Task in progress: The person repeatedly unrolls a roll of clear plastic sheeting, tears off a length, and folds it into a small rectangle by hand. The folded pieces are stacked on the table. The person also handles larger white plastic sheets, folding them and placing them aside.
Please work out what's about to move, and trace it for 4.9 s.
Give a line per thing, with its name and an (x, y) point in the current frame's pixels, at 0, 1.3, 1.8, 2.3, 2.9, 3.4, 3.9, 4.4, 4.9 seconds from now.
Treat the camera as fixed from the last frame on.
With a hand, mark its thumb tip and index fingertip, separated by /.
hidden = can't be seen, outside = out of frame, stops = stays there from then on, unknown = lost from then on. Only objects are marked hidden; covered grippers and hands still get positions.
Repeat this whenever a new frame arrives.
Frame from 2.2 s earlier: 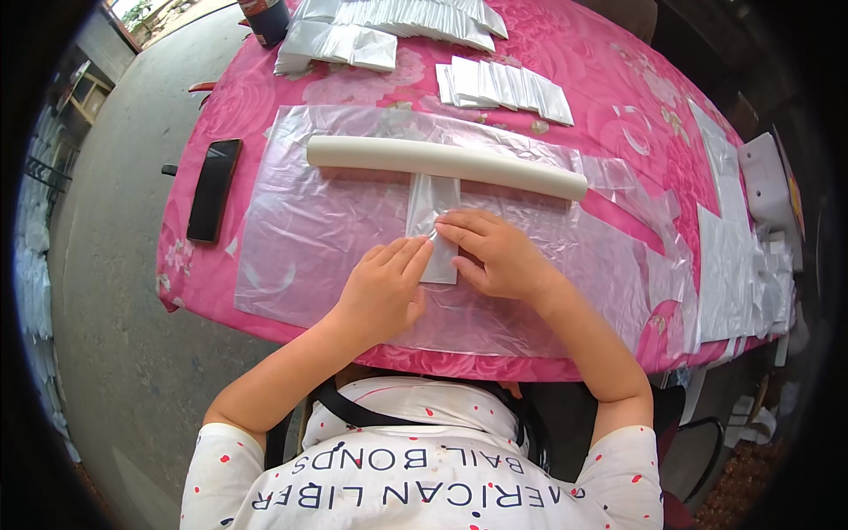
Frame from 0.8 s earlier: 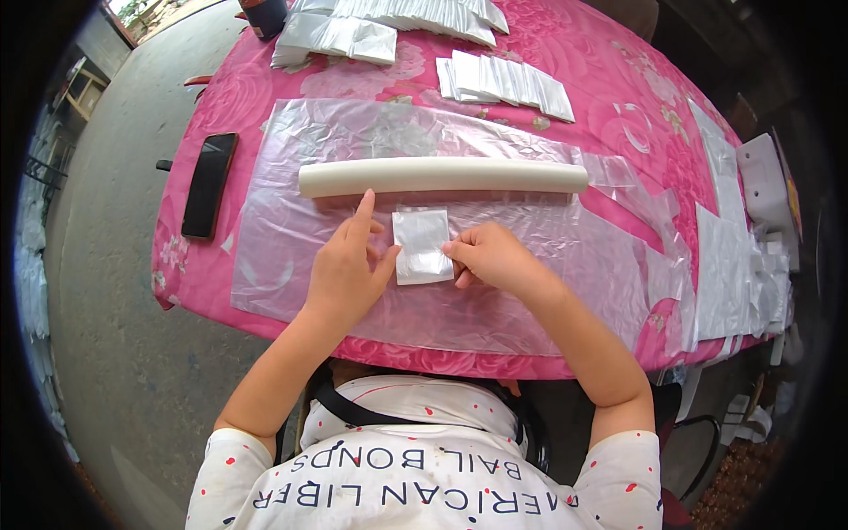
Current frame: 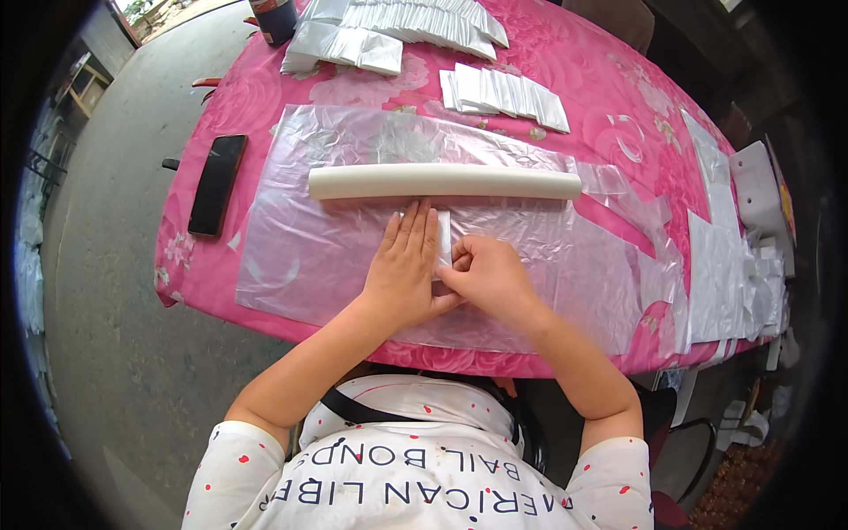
white plastic tube: (445, 182) (445, 182) (445, 182) (463, 222) (539, 280) stops
folded white plastic bag: (427, 245) (420, 305) (551, 114) (573, 115) stops
clear plastic bag: (464, 252) (464, 252) (464, 252) (464, 252) (492, 251) (501, 245) (495, 241) (526, 248) (518, 248)
left hand: (462, 295)/(430, 210) (374, 360)/(376, 334) (390, 361)/(395, 342) (457, 337)/(472, 278) (547, 360)/(562, 305) (548, 361)/(561, 309) unknown
right hand: (444, 271)/(460, 268) (446, 298)/(440, 294) (559, 110)/(571, 105) (533, 299)/(545, 264) (666, 309)/(675, 294) (673, 303)/(685, 296) (659, 230)/(659, 226) (593, 308)/(600, 275) (642, 239)/(655, 226)

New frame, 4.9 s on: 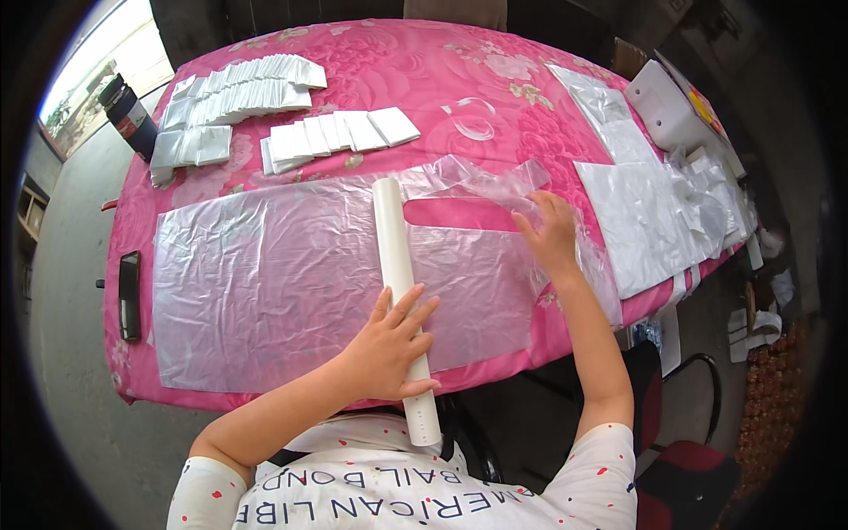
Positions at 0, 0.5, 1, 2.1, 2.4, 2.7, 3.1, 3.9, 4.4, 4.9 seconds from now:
white plastic tube: (404, 306) (404, 305) (403, 297) (363, 307) (363, 307) (363, 307) (363, 307) (375, 306) (387, 304) (406, 302)
clear plastic bag: (371, 278) (368, 275) (357, 273) (363, 275) (321, 283) (331, 282) (328, 284) (336, 284) (342, 283) (319, 282)
left hand: (436, 384)/(421, 344) (437, 383)/(421, 343) (448, 362)/(443, 311) (176, 297)/(170, 271) (343, 379)/(352, 356) (342, 358)/(348, 348) (343, 364)/(351, 361) (283, 347)/(289, 347) (178, 331)/(178, 328) (352, 331)/(354, 290)
right hand: (517, 217)/(529, 196) (518, 182)/(516, 177) (502, 179)/(493, 185) (600, 273)/(604, 272) (448, 336)/(455, 324) (333, 420)/(327, 392) (379, 373)/(386, 334) (402, 431)/(418, 412) (410, 426)/(419, 413) (426, 422)/(431, 409)

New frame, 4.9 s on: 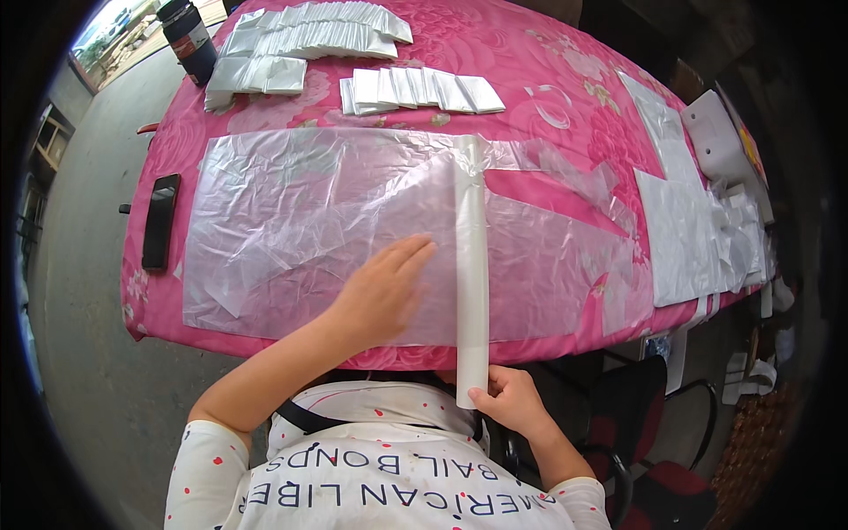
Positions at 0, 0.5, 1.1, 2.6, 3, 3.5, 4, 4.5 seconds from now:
white plastic tube: (472, 268) (468, 268) (351, 256) (243, 212) (265, 240) (284, 232) (306, 320) (306, 324)
clear plastic bag: (391, 232) (391, 235) (321, 231) (231, 190) (256, 211) (278, 203) (309, 302) (305, 302)
left hand: (418, 288)/(429, 246) (449, 307)/(448, 250) (266, 311)/(253, 266) (264, 366)/(275, 343) (244, 384)/(306, 350) (251, 313)/(282, 308) (273, 389)/(306, 380) (271, 395)/(307, 386)
right hand: (468, 392)/(472, 380) (487, 364)/(497, 353) (309, 394)/(272, 331) (192, 219)/(220, 196) (230, 222)/(244, 195) (240, 267)/(259, 232) (373, 154)/(371, 153) (345, 207)/(351, 216)

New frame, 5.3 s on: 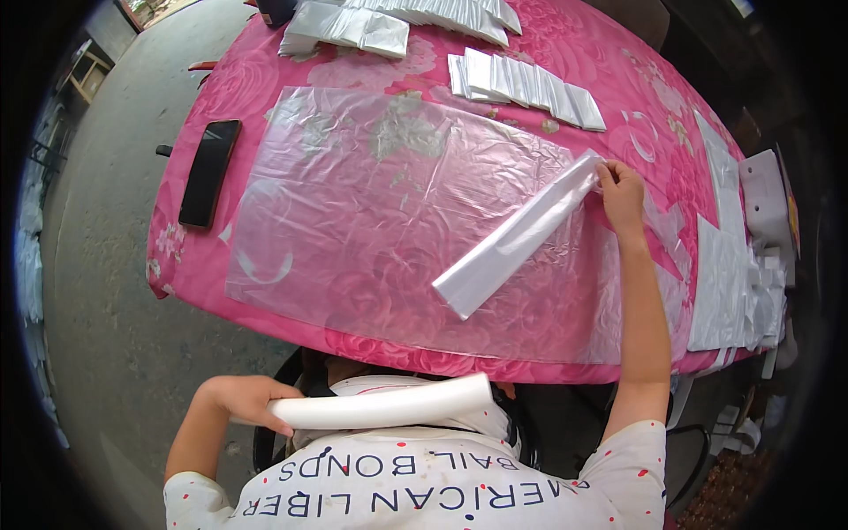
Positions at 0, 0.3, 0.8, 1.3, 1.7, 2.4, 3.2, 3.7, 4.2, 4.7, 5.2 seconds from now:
white plastic tube: (384, 407) (426, 322) (453, 260) (491, 256) (526, 251) (497, 148) stops
clear plastic bag: (517, 236) (473, 239) (474, 231) (466, 238) (468, 249) (463, 248) (463, 272) (471, 224) (473, 225) (475, 220) (460, 277)
left hand: (293, 435)/(309, 412) (382, 337)/(395, 296) (431, 383)/(454, 311) (449, 393)/(472, 335) (425, 378)/(471, 343) (435, 379)/(471, 362) (437, 346)/(460, 287) (450, 285)/(452, 229) (463, 313)/(468, 246) (447, 280)/(467, 255) (434, 318)/(458, 275)
right hand: (598, 165)/(596, 166) (538, 150)/(538, 149) (540, 137)/(543, 131) (509, 285)/(513, 241) (550, 285)/(556, 244) (512, 177)/(506, 137) (482, 312)/(469, 290) (484, 251)/(483, 265) (487, 272)/(499, 231) (504, 256)/(485, 238) (484, 299)/(476, 287)

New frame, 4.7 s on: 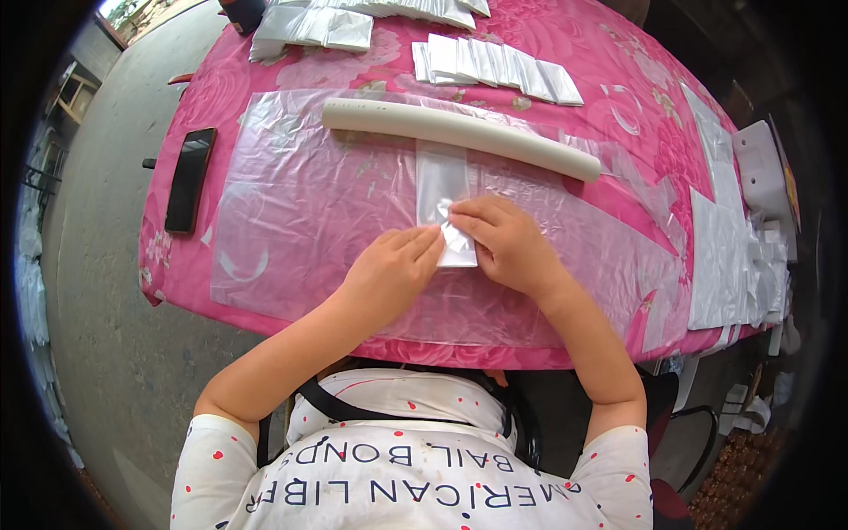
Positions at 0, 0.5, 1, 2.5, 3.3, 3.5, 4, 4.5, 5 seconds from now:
white plastic tube: (464, 129) (464, 129) (464, 129) (464, 129) (464, 129) (464, 129) (464, 129) (482, 269) (544, 271)
clear plastic bag: (445, 205) (434, 264) (427, 231) (415, 224) (411, 267) (542, 86) (561, 86) stops
clear plastic bag: (404, 215) (404, 215) (404, 215) (404, 215) (404, 215) (404, 215) (404, 215) (404, 215) (496, 229)
left hand: (421, 268)/(439, 241) (410, 308)/(429, 261) (410, 246)/(379, 192) (349, 368)/(364, 351) (345, 346)/(348, 335) (352, 357)/(358, 345) (358, 359)/(364, 348) (473, 339)/(487, 269) (540, 338)/(557, 283)
right hand: (478, 239)/(457, 222) (460, 284)/(451, 273) (441, 233)/(455, 257) (392, 256)/(399, 199) (438, 256)/(439, 247) (555, 86)/(552, 88) (544, 132)/(553, 107) (507, 352)/(515, 298) (665, 293)/(673, 285)

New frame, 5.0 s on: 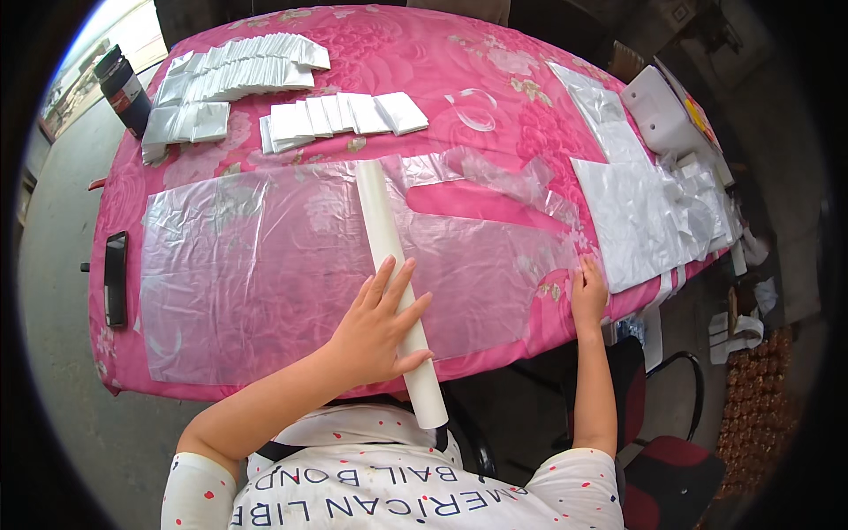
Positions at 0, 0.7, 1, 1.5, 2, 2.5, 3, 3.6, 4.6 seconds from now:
clear plastic bag: (364, 265) (321, 271) (311, 274) (314, 273) (327, 277) (328, 283) (319, 278) (326, 271) (312, 270)
clear plastic bag: hidden hidden hidden (430, 303) (469, 277) stops
left hand: (427, 353)/(427, 298) (312, 344)/(324, 336) (322, 357)/(316, 367) (327, 332)/(324, 340) (325, 329)/(328, 330) (180, 298)/(178, 290) (382, 313)/(379, 268) stops
right hand: (576, 269)/(583, 258) (341, 398)/(330, 359) (344, 387)/(347, 365) (459, 301)/(462, 293) (516, 346)/(519, 341) (411, 415)/(421, 402) (412, 417)/(422, 408) (390, 217)/(404, 241) (527, 72)/(500, 51)

